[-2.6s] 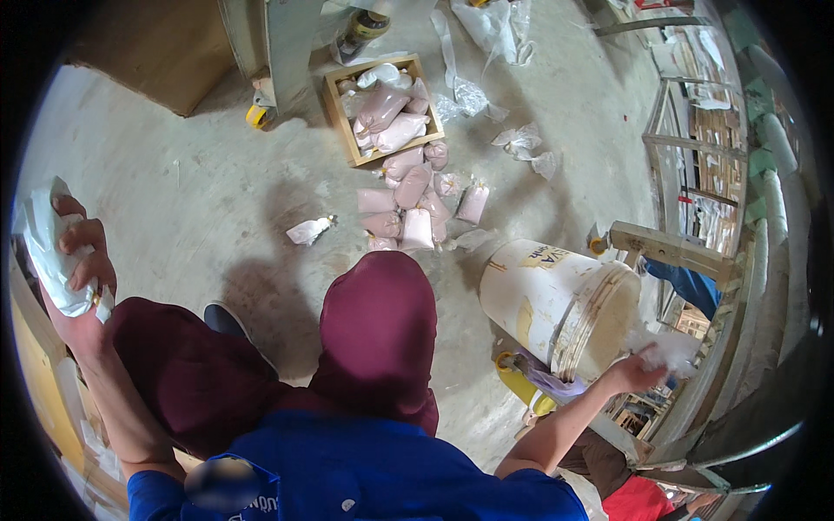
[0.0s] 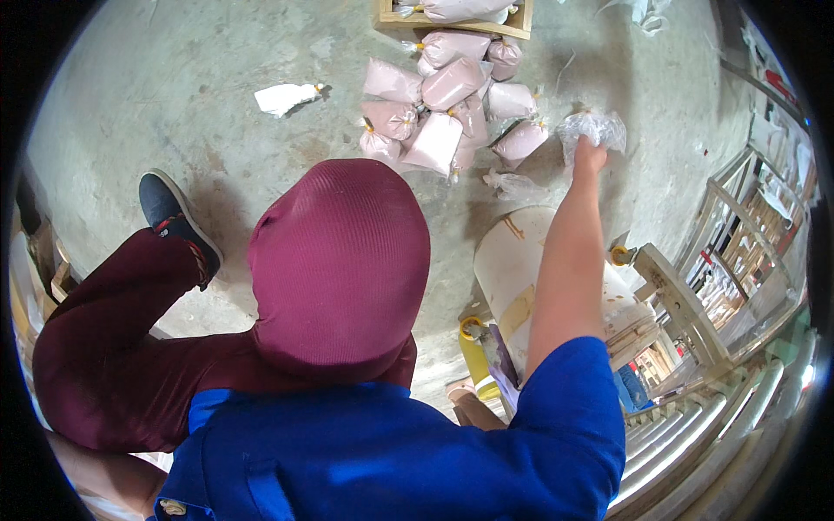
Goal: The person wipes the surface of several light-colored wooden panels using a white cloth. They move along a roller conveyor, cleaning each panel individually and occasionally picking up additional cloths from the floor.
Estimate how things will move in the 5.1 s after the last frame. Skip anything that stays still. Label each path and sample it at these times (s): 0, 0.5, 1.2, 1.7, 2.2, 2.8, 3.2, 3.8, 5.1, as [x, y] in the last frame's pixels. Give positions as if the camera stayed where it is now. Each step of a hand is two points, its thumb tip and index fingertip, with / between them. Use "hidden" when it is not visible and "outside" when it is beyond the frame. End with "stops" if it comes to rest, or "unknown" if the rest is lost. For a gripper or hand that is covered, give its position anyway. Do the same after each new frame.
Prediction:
crumpled clear plastic wrap: [592, 132] [507, 164] hidden hidden hidden hidden hidden hidden hidden
long translucent plastic strip: outside outside outside outside [576, 27] [628, 122] hidden hidden hidden
small plastic scrap: [512, 186] [512, 186] [512, 186] [512, 186] [512, 186] [512, 186] [512, 186] [502, 214] hidden
pink filler bag: [512, 100] [512, 100] [512, 100] [512, 100] [512, 100] [512, 100] [512, 100] [512, 100] [533, 97]
right hand: [584, 137]/[600, 141] [501, 176]/[524, 173] [652, 314]/[662, 310] outside [574, 68]/[577, 70] [643, 173]/[640, 171] [585, 368]/[592, 366] [499, 221]/[512, 218] [565, 83]/[576, 83]

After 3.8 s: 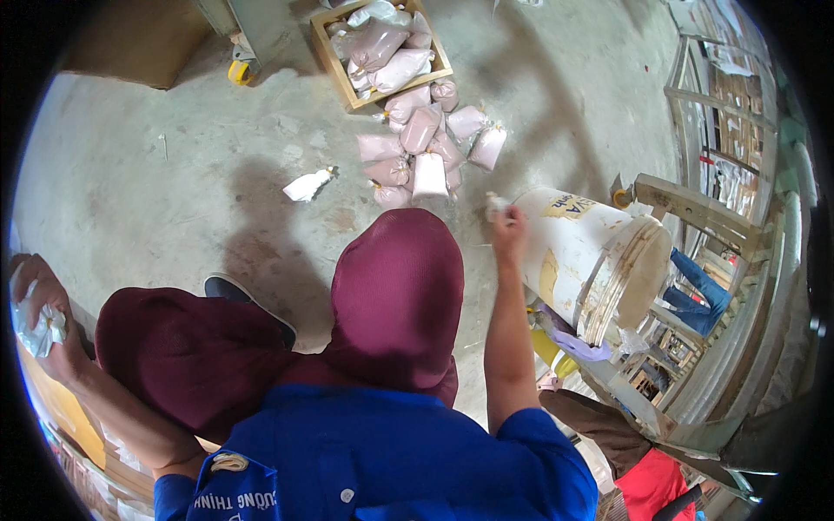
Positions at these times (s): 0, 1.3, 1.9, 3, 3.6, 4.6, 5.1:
large white glue bag: [36, 322] [50, 395] [45, 374] [38, 356] [36, 313] [39, 313] [41, 300]
small white glue bag: [308, 185] [308, 185] [308, 185] [308, 185] [308, 185] [302, 188] [351, 131]
white plastic bucket: [593, 260] [593, 260] [593, 260] [593, 260] [579, 202] [594, 217] [594, 217]
right hand: [497, 211]/[507, 204] [489, 83]/[498, 77] [378, 198]/[370, 169] [613, 235]/[633, 233] [586, 213]/[589, 213] [325, 180]/[307, 165] [366, 141]/[358, 131]

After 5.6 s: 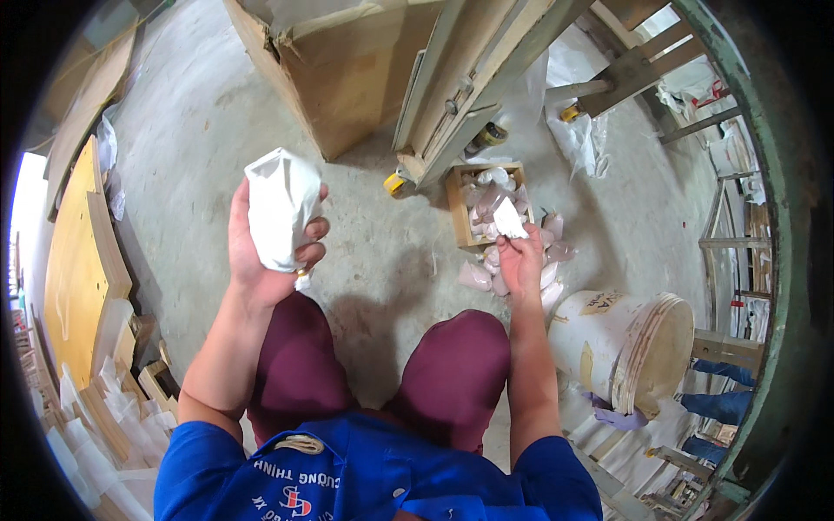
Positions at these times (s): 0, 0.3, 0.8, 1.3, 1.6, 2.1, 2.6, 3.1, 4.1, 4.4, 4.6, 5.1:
large white glue bag: [281, 208] [302, 208] [298, 253] [287, 436] outside [119, 505] hidden hidden hidden hidden hidden hidden
small white glue bag: [509, 219] [518, 227] [428, 309] [594, 477] [760, 409] [730, 201] [749, 209] hidden hidden hidden hidden hidden
left hand: [251, 177]/[304, 167] [260, 172]/[319, 165] [275, 221]/[313, 211] [268, 396]/[306, 398] [247, 516]/outside [83, 434]/[117, 462] unknown
right hand: [517, 237]/[524, 223] [532, 239]/[523, 222] [428, 327]/[419, 289] [552, 483]/[565, 432] [716, 425]/[715, 398] [732, 238]/[716, 221] [705, 408]/[691, 370] unknown

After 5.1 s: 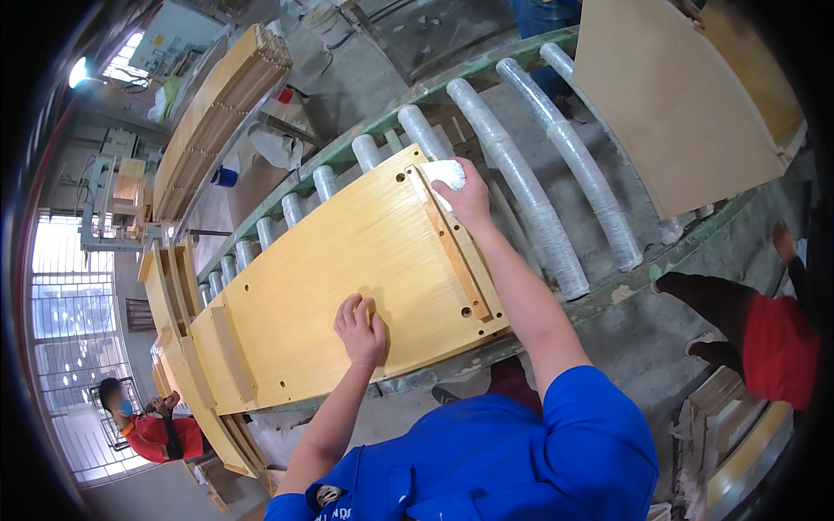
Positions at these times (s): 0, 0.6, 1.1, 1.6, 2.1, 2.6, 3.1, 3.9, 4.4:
large white glue bag: [443, 176] [443, 190] [483, 264] [510, 319] [496, 210] [440, 137] [435, 140] [475, 214] [492, 248]
right hand: [435, 183]/[451, 160] [438, 199]/[447, 178] [477, 273]/[487, 252] [506, 326]/[515, 306] [502, 205]/[490, 179] [426, 140]/[437, 119] [424, 148]/[432, 124] [465, 221]/[472, 197] [483, 257]/[491, 230]

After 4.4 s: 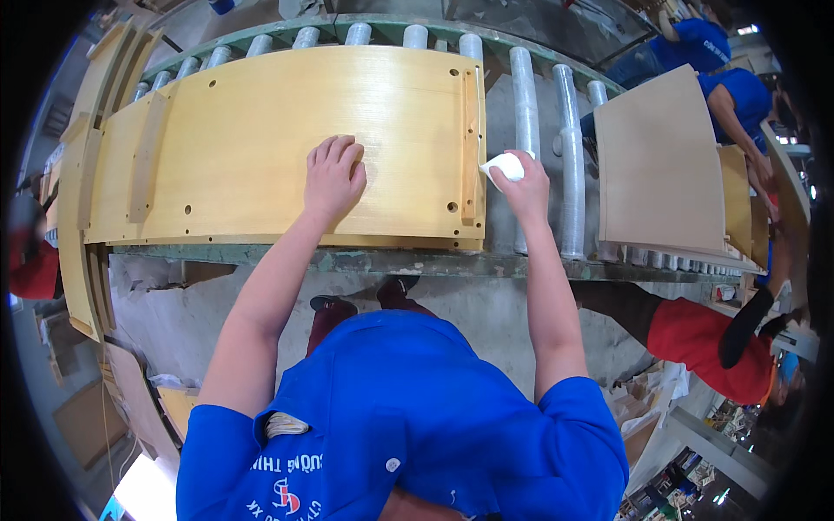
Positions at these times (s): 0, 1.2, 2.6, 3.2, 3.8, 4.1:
large white glue bag: [503, 168] [421, 246] [164, 111] [147, 206] [174, 130] [177, 89]
left hand: [359, 163]/[359, 148] [251, 328]/[252, 321] [137, 204]/[131, 188] stops
right hand: [494, 170]/[509, 155] [442, 231]/[408, 211] [158, 114]/[168, 103] [143, 207]/[149, 198] [172, 117]/[186, 113] [167, 89]/[185, 80]

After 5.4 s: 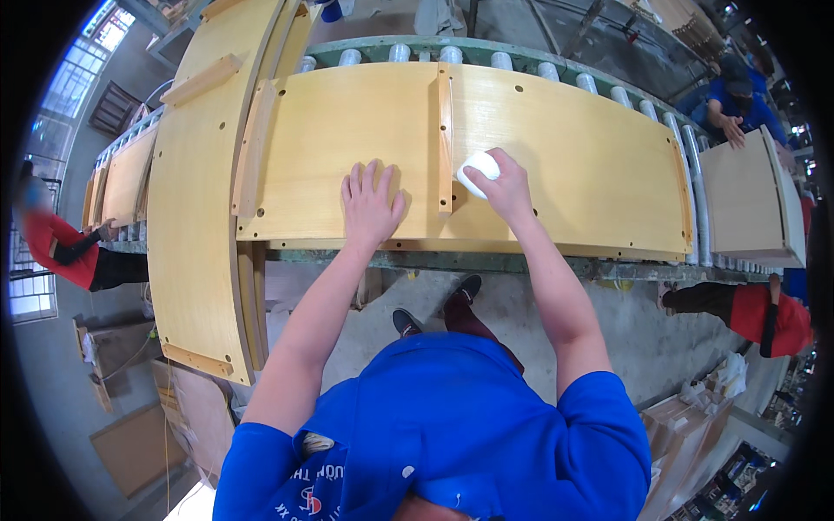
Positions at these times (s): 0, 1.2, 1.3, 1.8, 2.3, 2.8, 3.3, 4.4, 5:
large white glue bag: [478, 171] [528, 157] [491, 121] [289, 139] [365, 152] [361, 171] [456, 145] [594, 196] [593, 195]
light wooden panel with battens: [476, 150] [445, 153] [458, 150] [477, 145] [485, 137] [489, 133] [490, 151] stops
left hand: [399, 194]/[389, 167] [428, 192]/[415, 170] [444, 191]/[430, 170] [467, 194]/[457, 163] [466, 184]/[464, 167] [447, 173]/[450, 168] [450, 195]/[452, 173] [298, 144]/[284, 113] [356, 183]/[336, 167]
right hand: [467, 170]/[481, 164] [549, 128]/[509, 122] [505, 89]/[464, 92] [276, 128]/[277, 121] [365, 122]/[333, 149] [364, 137]/[333, 168] [471, 112]/[419, 122] [614, 182]/[588, 163] [613, 181]/[585, 162]

